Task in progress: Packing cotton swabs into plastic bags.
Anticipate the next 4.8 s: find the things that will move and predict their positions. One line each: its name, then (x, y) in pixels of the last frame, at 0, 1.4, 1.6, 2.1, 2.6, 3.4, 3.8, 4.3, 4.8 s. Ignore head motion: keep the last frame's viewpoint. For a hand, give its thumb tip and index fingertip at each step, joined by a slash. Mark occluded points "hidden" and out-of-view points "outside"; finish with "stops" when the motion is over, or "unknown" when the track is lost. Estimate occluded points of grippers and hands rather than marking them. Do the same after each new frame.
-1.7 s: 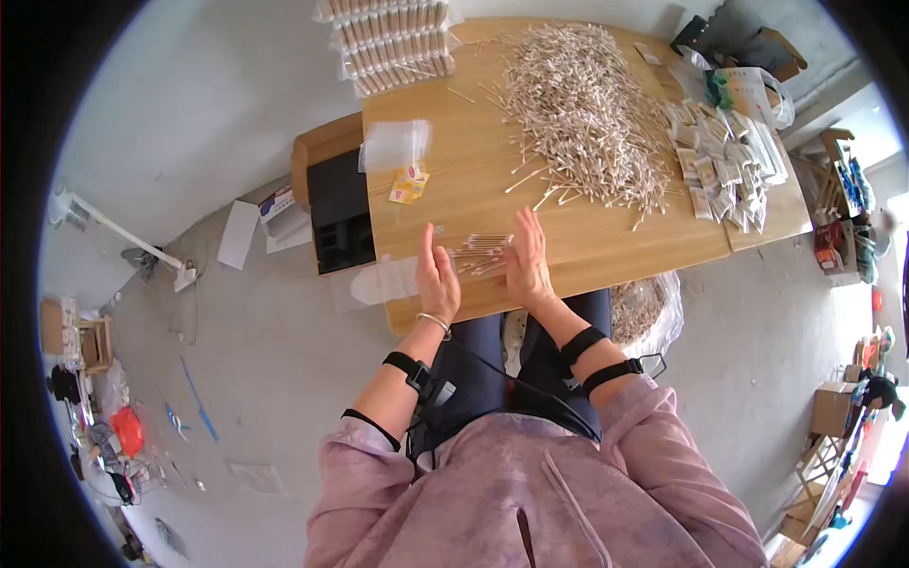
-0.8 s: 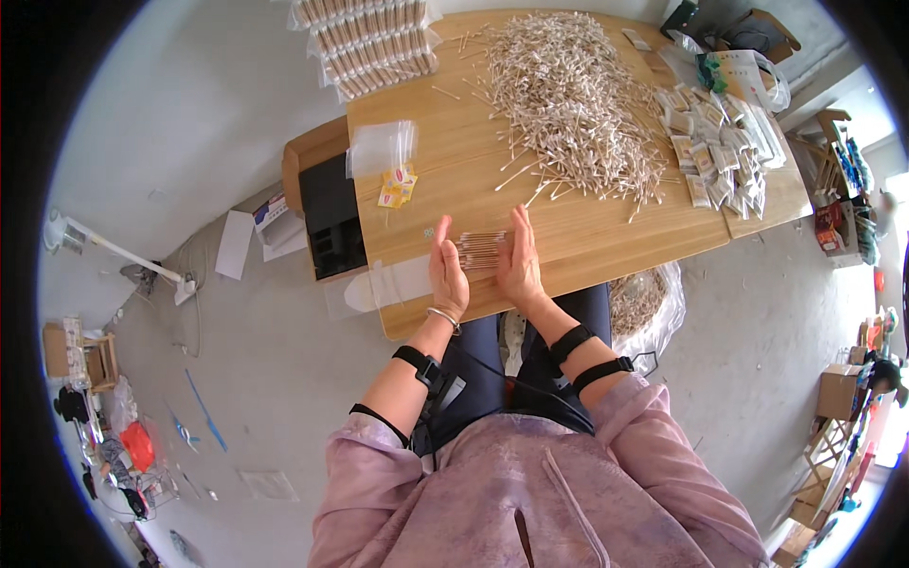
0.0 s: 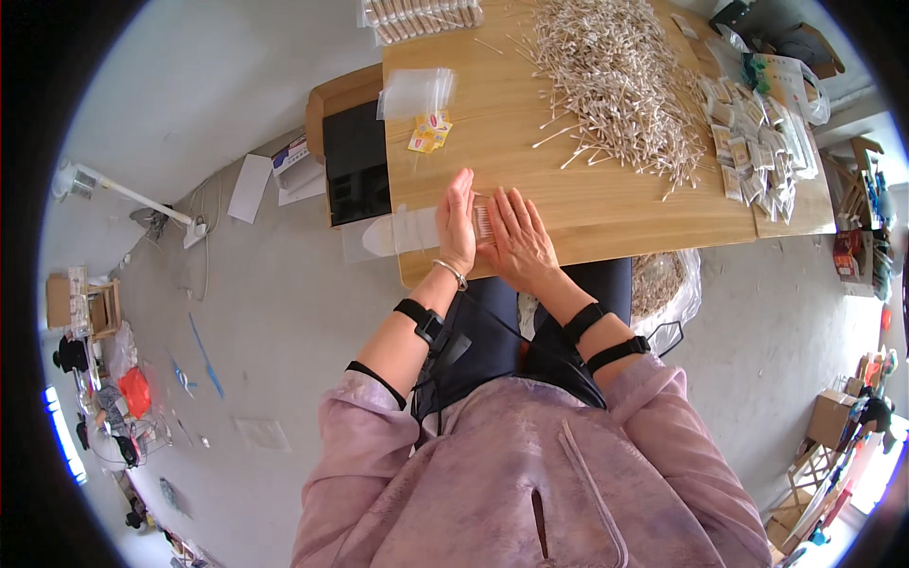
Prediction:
bunch of cotton swabs: (484, 222) (480, 222) (467, 223) (462, 222) stops
left hand: (448, 184)/(464, 168) (424, 198)/(436, 177) (424, 201)/(435, 179) (424, 202)/(436, 179) (429, 200)/(437, 180) (426, 197)/(437, 176) (404, 205)/(416, 180) (448, 224)/(440, 203) (479, 268)/(463, 234)
right hand: (480, 245)/(493, 199) (490, 212)/(505, 176) (464, 255)/(475, 202) (456, 246)/(469, 195) (475, 200)/(489, 168) (482, 191)/(476, 173) (465, 248)/(478, 194) (461, 256)/(476, 195) (462, 248)/(477, 192)

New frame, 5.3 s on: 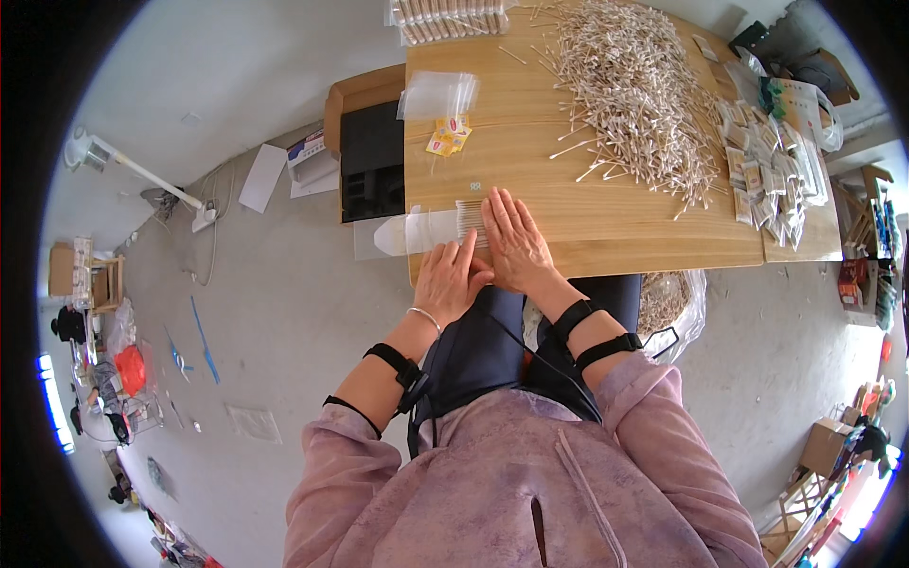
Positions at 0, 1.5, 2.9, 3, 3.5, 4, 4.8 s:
bunch of cotton swabs: (473, 222) (474, 219) (479, 223) (480, 222) (475, 228) (469, 229) (451, 238)
pair of cotton swabs: hidden hidden (470, 202) (470, 202) (473, 200) (475, 183) (475, 183)
left hand: (492, 273)/(472, 232) (493, 251)/(471, 218) (494, 238)/(470, 205) (493, 236)/(469, 207) (465, 199)/(462, 190) (449, 215)/(449, 195) (429, 207)/(438, 186)
right hand: (471, 258)/(488, 200) (479, 253)/(488, 200) (472, 254)/(486, 199) (471, 255)/(487, 200) (467, 260)/(490, 199) (465, 252)/(491, 202) (444, 263)/(461, 219)

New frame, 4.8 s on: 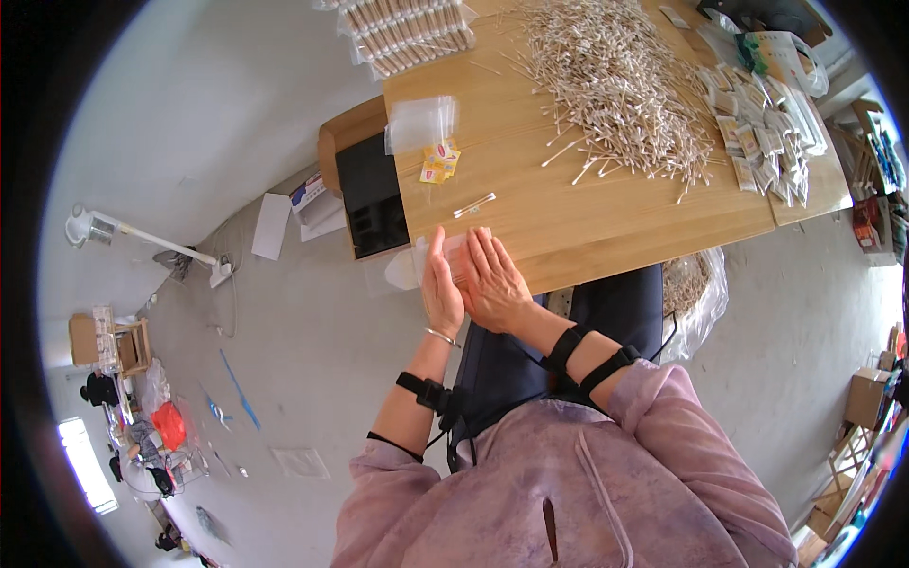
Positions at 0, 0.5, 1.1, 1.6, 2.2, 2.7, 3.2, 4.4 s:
bunch of cotton swabs: (460, 261) (448, 257) (426, 262) (416, 266) (405, 271) (416, 263) (414, 266) (417, 271)
clear plastic bag: (393, 271) (388, 268) (412, 269) (402, 272) (401, 272) (412, 265) (411, 267) (415, 271)
left hand: (433, 236)/(439, 212) (416, 278)/(400, 232) (419, 282)/(408, 245) (375, 263)/(391, 262) (391, 251)/(409, 257) (392, 250)/(409, 264) (392, 253)/(406, 265) (392, 258)/(408, 272)
right hand: (458, 286)/(467, 241) (449, 280)/(458, 233) (427, 288)/(434, 240) unknown

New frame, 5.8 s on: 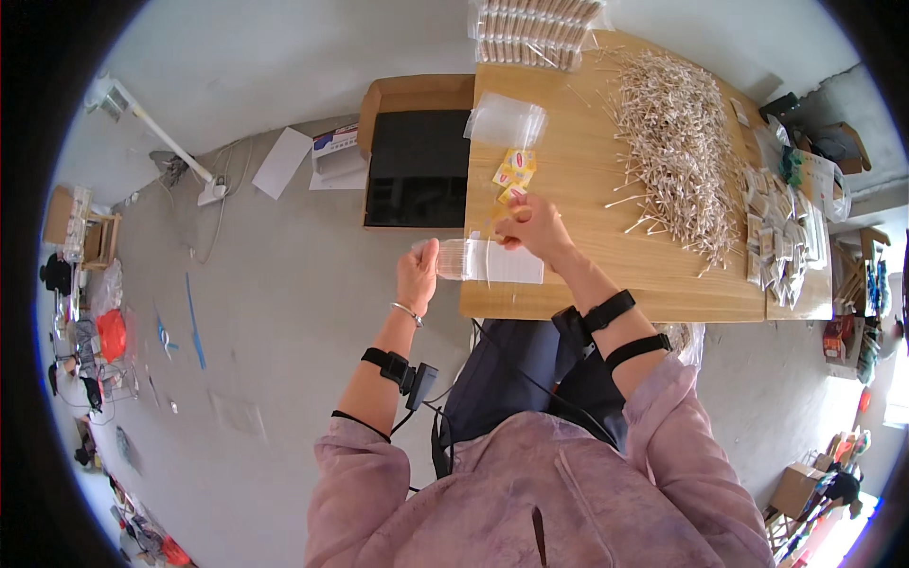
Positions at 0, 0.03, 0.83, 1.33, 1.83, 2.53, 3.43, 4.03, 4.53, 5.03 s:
yellow paper label: (501, 217) (496, 223) (480, 256) (478, 253) (472, 254) (456, 259) (454, 259) (444, 256) (453, 259) (453, 259)
pair of cotton swabs: (541, 220) (541, 220) (541, 220) (541, 220) (541, 220) (541, 220) (541, 220) (541, 228) (569, 261) (566, 264)
left hand: (436, 237)/(437, 261) (435, 237)/(437, 260) (439, 237)/(448, 252) (438, 237)/(449, 252) (438, 236)/(449, 251) (438, 238)/(447, 247) (427, 236)/(441, 247) (418, 240)/(422, 245) (549, 261)/(553, 244) (561, 265)/(558, 259)
right hand: (506, 214)/(500, 209) (502, 221)/(497, 217) (490, 255)/(492, 253) (487, 248)/(487, 244) (478, 248)/(480, 244) (481, 256)/(486, 237) (475, 263)/(477, 235) (542, 233)/(536, 224) (568, 264)/(564, 256) (601, 241)/(606, 223)

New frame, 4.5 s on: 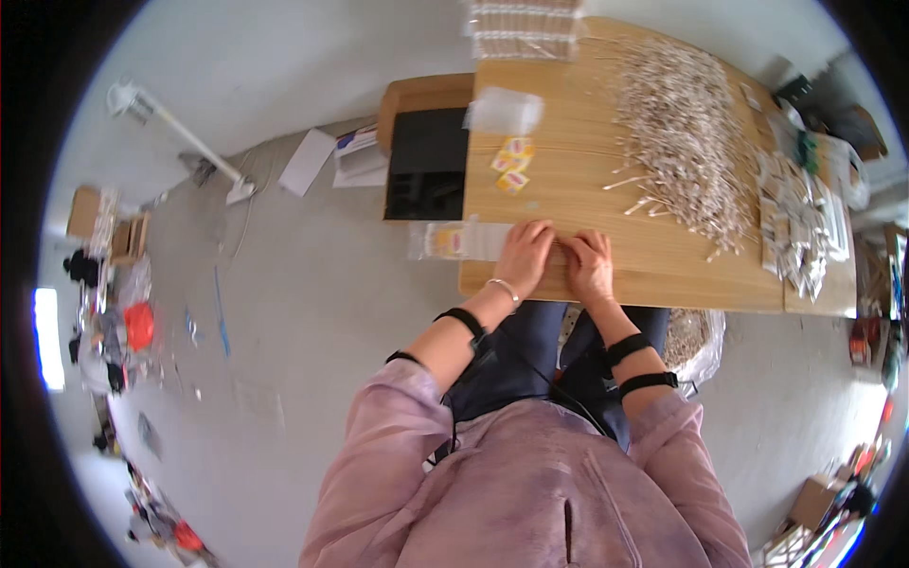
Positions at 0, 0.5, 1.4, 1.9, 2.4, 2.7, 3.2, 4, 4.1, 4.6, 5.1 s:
handful of cotton swabs: hidden hidden (634, 203) (628, 202) (628, 202) (628, 202) (621, 203) (612, 210) (612, 210) (601, 190) (600, 200)
left hand: (547, 246)/(551, 229) (559, 250)/(556, 243) (543, 250)/(546, 245) (541, 255)/(543, 248) (540, 260)/(542, 253) (540, 263)/(543, 255) (537, 255)/(539, 249) (547, 265)/(549, 257) (549, 266)/(552, 257) (545, 250)/(548, 245) (546, 253)/(548, 248)
right hand: (567, 249)/(562, 240) (601, 226)/(605, 208) (605, 220)/(605, 195) (624, 160)/(635, 134) (569, 109)/(579, 96) (570, 125)/(563, 118) (595, 235)/(594, 206) (561, 102)/(552, 87) (562, 103)/(555, 93) (570, 203)/(561, 192) (587, 221)/(589, 210)

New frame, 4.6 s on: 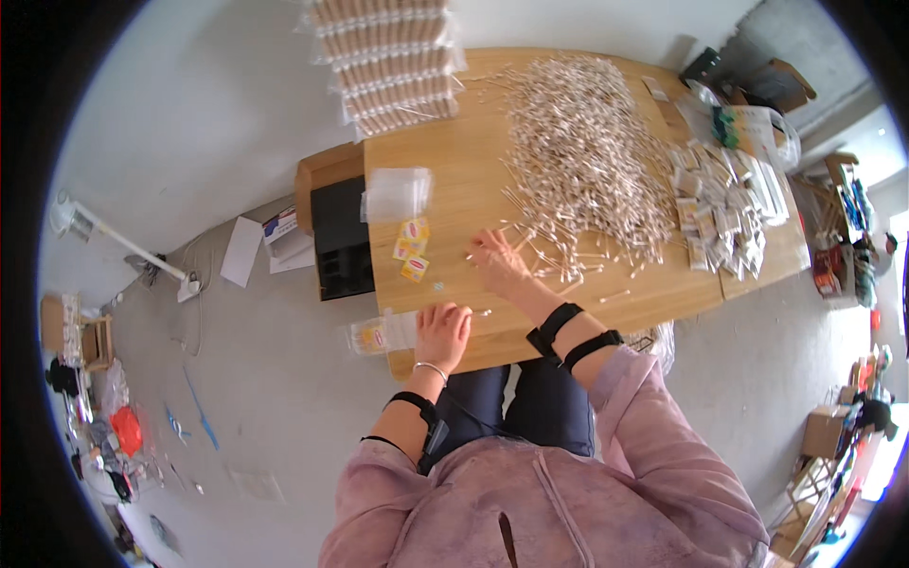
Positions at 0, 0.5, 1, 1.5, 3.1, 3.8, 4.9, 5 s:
handful of cotton swabs: (504, 250) (504, 262) (495, 259) (480, 297) (483, 309) stops
left hand: (465, 319)/(466, 315) (466, 322)/(466, 318) (469, 319)/(468, 315) (464, 319)/(460, 300) (465, 320)/(468, 307) (464, 316)/(455, 288) (467, 311)/(450, 276) (474, 307)/(457, 275)
right hand: (480, 265)/(469, 257) (498, 280)/(499, 269) (500, 264)/(495, 256) (499, 296)/(496, 283) (507, 245)/(513, 246) (492, 298)/(485, 281) (504, 287)/(508, 264) (487, 290)/(489, 266)

